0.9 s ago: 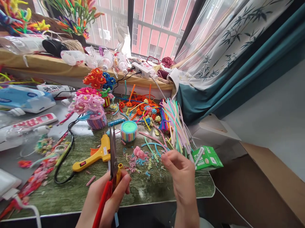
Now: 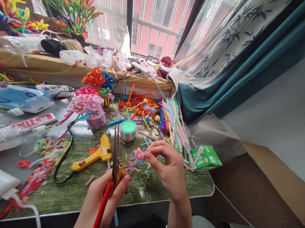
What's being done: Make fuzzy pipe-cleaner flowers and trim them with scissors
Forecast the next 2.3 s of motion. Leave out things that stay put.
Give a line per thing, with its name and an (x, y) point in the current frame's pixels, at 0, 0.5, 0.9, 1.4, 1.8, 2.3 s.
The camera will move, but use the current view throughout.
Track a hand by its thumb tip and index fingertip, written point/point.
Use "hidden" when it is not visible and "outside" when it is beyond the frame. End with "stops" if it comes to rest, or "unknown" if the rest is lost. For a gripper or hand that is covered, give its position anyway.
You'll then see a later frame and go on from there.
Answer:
red and yellow scissors: (115, 172) (113, 174) (114, 177) (114, 176) (110, 173) (112, 179)
left hand: (131, 173)/(125, 191) (133, 177)/(128, 192) (132, 176)/(131, 188) (127, 179)/(125, 186) (127, 174)/(123, 191) (123, 179)/(124, 184)
right hand: (144, 152)/(145, 158) (160, 156)/(157, 159) (153, 158)/(147, 163) (165, 156)/(161, 165) (162, 161)/(158, 153) (148, 158)/(145, 160)

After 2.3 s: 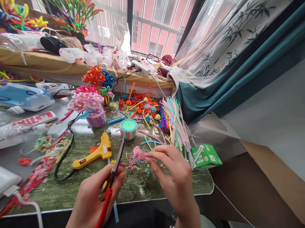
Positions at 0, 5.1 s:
red and yellow scissors: (112, 177) (99, 156)
left hand: (123, 177)/(124, 181) (113, 157)/(117, 162)
right hand: (148, 156)/(145, 158) (147, 102)/(151, 100)

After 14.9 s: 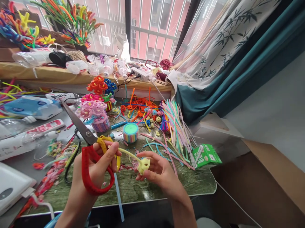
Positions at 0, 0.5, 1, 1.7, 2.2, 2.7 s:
red and yellow scissors: (93, 144) (107, 154) (113, 153) (104, 154) (107, 163) (111, 161)
pale yellow pipe-cleaner flower: (143, 165) (139, 162) (137, 161) (131, 161) (130, 158) (133, 155)
left hand: (118, 142)/(114, 148) (134, 154)/(131, 157) (134, 154)/(129, 169) (126, 152)/(120, 175) (128, 158)/(123, 166) (129, 158)/(126, 169)
right hand: (140, 173)/(137, 157) (129, 167)/(133, 155) (128, 172)/(134, 150) (128, 167)/(129, 154) (126, 165)/(130, 159) (128, 161)/(132, 155)

